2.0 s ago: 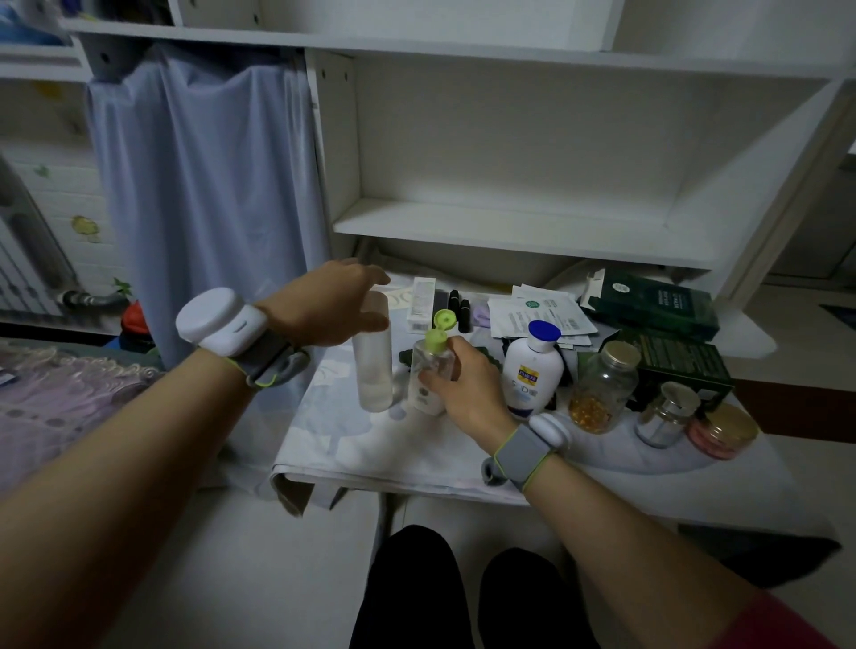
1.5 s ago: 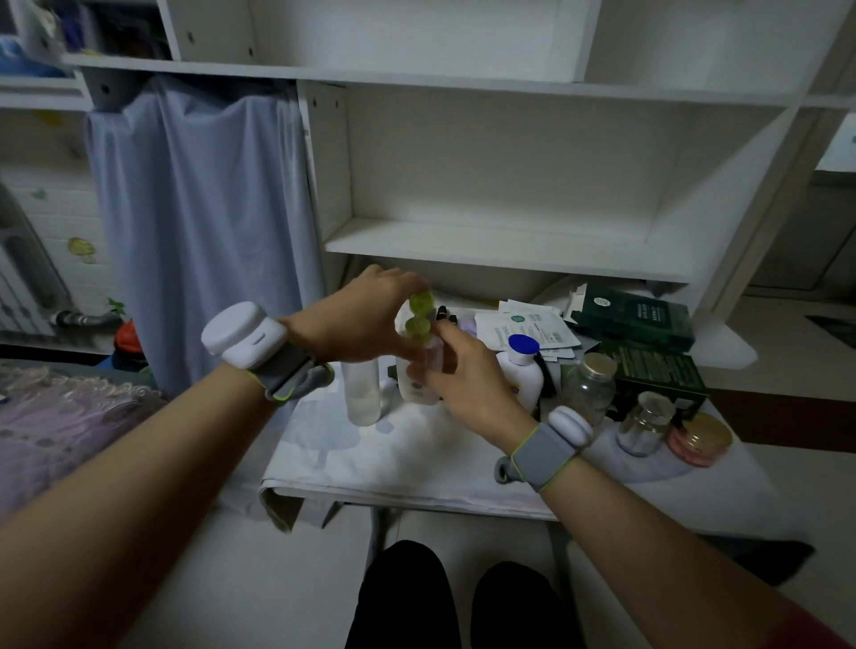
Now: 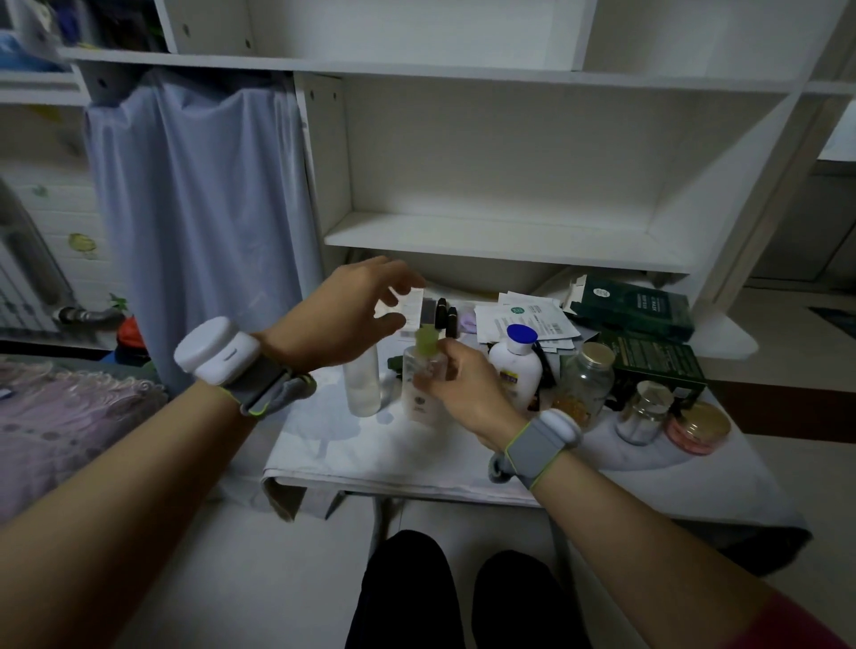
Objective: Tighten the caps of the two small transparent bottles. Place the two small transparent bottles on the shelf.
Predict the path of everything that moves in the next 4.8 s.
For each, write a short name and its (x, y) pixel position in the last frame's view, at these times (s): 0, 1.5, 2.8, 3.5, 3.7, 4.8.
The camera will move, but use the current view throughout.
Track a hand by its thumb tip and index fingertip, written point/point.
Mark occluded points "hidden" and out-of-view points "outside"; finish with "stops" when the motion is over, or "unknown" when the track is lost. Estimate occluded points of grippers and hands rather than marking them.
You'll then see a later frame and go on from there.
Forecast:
tall clear bottle with white cap: (361, 371) (366, 345) (582, 146) (547, 17) outside (538, 1)
small clear bottle with green cap: (424, 377) (425, 371) (622, 178) (603, 34) (584, 11) (569, 13)
left hand: (404, 317)/(425, 284) (384, 350)/(367, 313) (611, 134)/(576, 111) (574, 1)/outside outside (549, 4)/outside
right hand: (412, 374)/(416, 350) (417, 378)/(427, 362) (611, 172)/(633, 167) (590, 28)/(615, 22) (574, 8)/(595, 2) (555, 31)/(593, 4)

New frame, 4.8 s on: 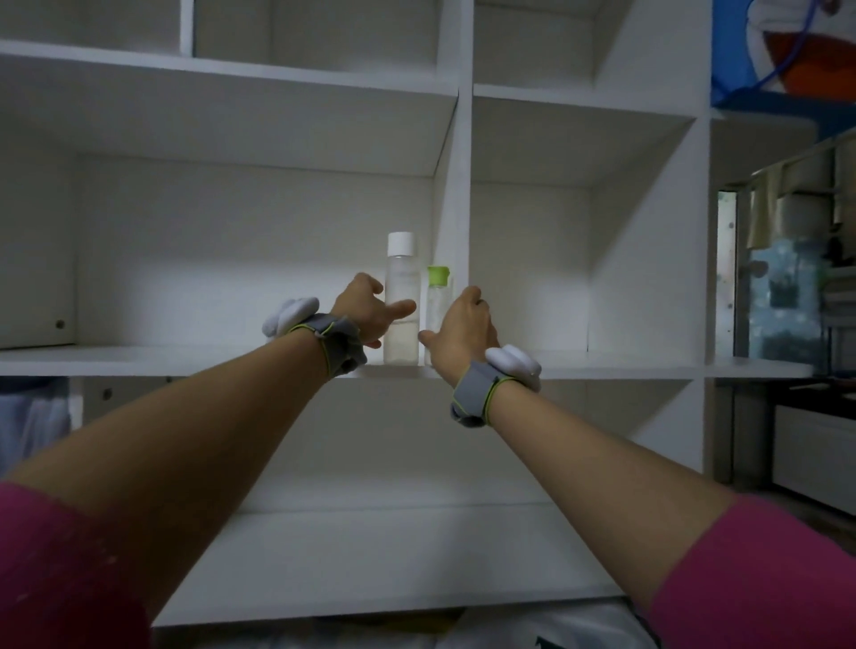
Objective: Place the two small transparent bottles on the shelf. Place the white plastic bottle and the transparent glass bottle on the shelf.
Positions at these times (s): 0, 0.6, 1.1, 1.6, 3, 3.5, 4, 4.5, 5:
left hand: (413, 302)/(379, 291) (414, 337)/(387, 322) (407, 330)/(372, 311) (423, 349)/(382, 322) outside outside outside outside outside
right hand: (425, 328)/(462, 303) (427, 338)/(462, 314) (434, 326)/(467, 309) (452, 352)/(493, 347) outside outside outside outside outside

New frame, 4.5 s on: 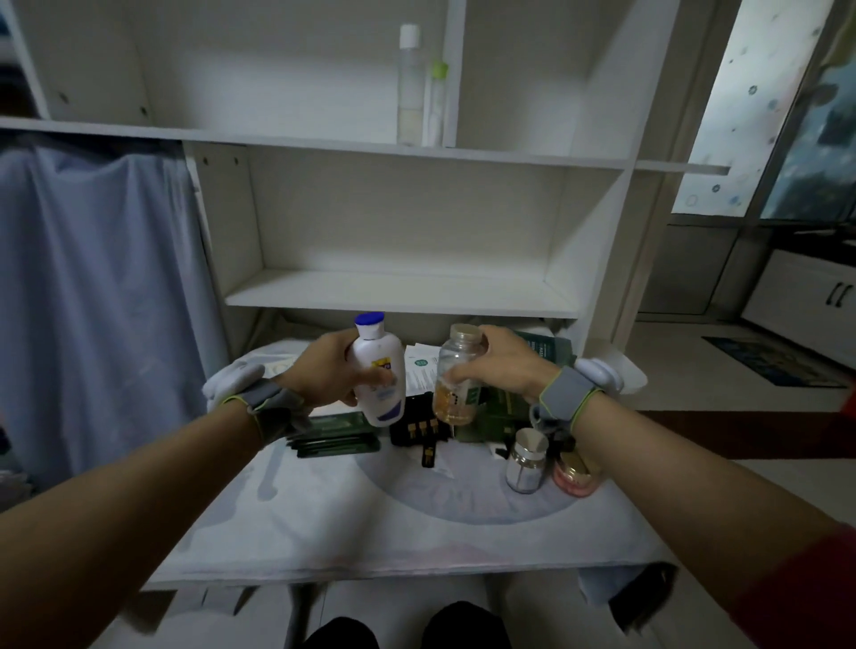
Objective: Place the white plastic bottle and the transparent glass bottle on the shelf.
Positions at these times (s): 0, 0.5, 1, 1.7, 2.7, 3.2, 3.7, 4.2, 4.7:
white plastic bottle with blue cap: (379, 371) (359, 286) (346, 211) (328, 100) (343, 93) (346, 87) (348, 91) (347, 92) (346, 98)
glass bottle of yellow capsules: (459, 376) (440, 301) (418, 228) (392, 114) (376, 105) stops
left hand: (392, 376)/(383, 355) (373, 278)/(357, 270) (361, 200)/(347, 191) (342, 89)/(318, 83) (353, 95)/(326, 75) (356, 112)/(330, 97) (356, 125)/(333, 115) (358, 129)/(331, 115) (355, 126)/(324, 114)
right hand: (439, 380)/(457, 351) (421, 292)/(445, 279) (396, 219)/(422, 214) (371, 103)/(411, 88) (362, 100)/(393, 88) (371, 121)/(399, 100) (390, 123)/(401, 110) (381, 127)/(400, 111) (396, 116)/(416, 103)

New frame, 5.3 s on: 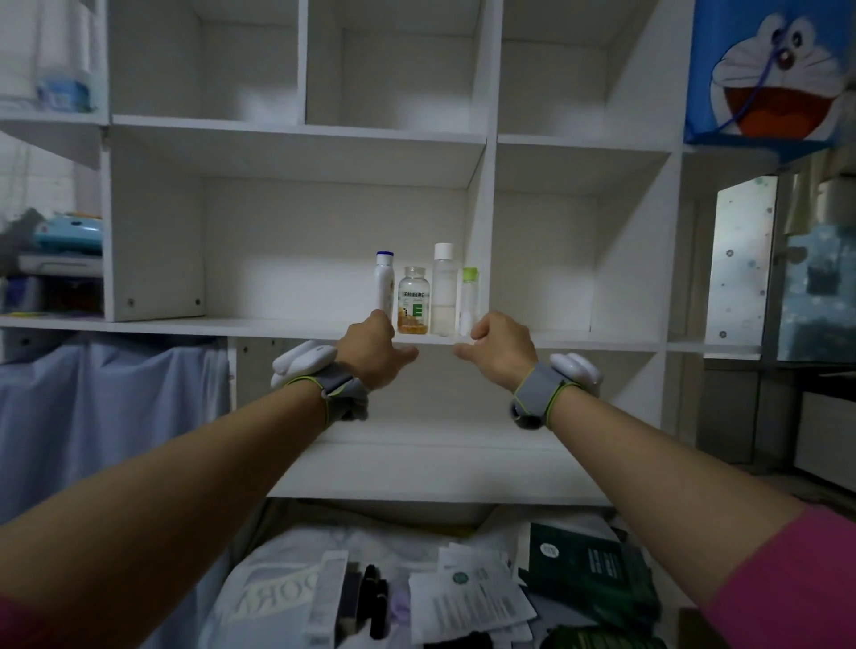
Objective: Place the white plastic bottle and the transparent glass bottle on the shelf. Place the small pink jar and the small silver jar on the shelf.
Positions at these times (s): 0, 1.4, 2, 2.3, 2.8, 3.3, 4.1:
small silver jar: hidden outside outside outside outside outside (435, 593)
small pink jar with gold lid: hidden outside outside outside outside outside (518, 580)
left hand: (416, 346)/(391, 333) (593, 630)/(555, 597) outside outside outside outside (453, 588)/(424, 553)
right hand: (453, 344)/(474, 338) (629, 642)/(665, 648) outside outside outside outside (500, 577)/(513, 542)

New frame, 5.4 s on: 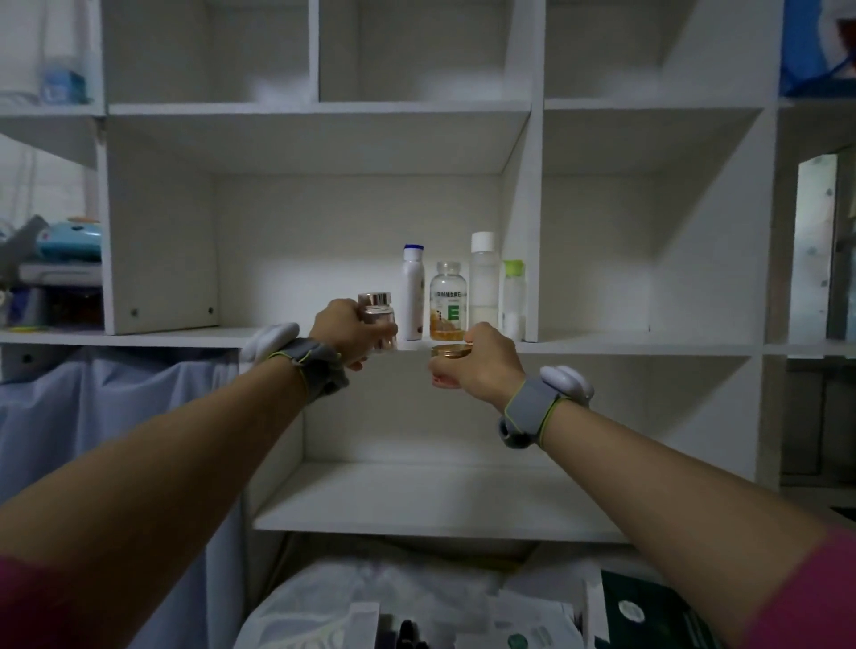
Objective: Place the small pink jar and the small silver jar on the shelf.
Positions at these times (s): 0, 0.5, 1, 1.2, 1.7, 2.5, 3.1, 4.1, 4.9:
small pink jar with gold lid: (449, 365) (444, 347) (432, 339) (420, 338) (381, 325) (350, 326) (355, 325) stops
left hand: (395, 324)/(382, 323) (393, 314)/(364, 301) (397, 317)/(374, 308) (389, 326)/(366, 308) (389, 336)/(384, 308) (370, 331)/(335, 311) (376, 331)/(336, 314) (372, 334)/(335, 318) (421, 400)/(408, 384)
right hand: (428, 359)/(459, 345) (425, 340)/(463, 322) (410, 333)/(449, 314) (398, 330)/(436, 313) (364, 305)/(397, 300) (455, 324)/(463, 316) (487, 326)/(490, 312) (494, 330)/(500, 319) (533, 363)/(531, 364)

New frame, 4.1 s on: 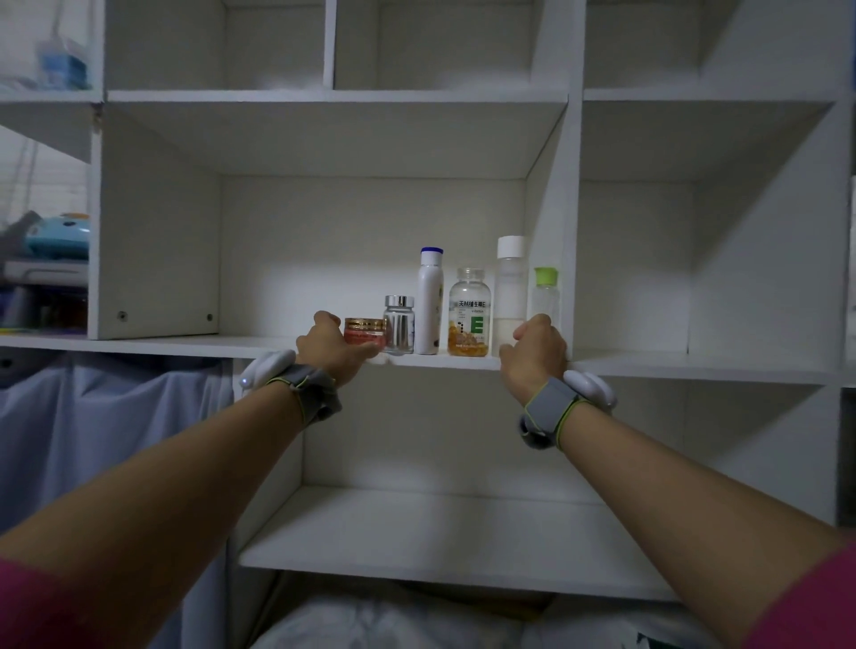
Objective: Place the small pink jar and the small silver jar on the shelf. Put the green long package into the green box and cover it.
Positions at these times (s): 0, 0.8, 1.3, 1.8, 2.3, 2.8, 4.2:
left hand: (380, 345)/(340, 327) (438, 425)/(422, 405) (537, 567)/(517, 547) outside outside outside outside
right hand: (519, 345)/(525, 332) (575, 384)/(576, 386) (665, 515)/(689, 547) outside outside outside outside

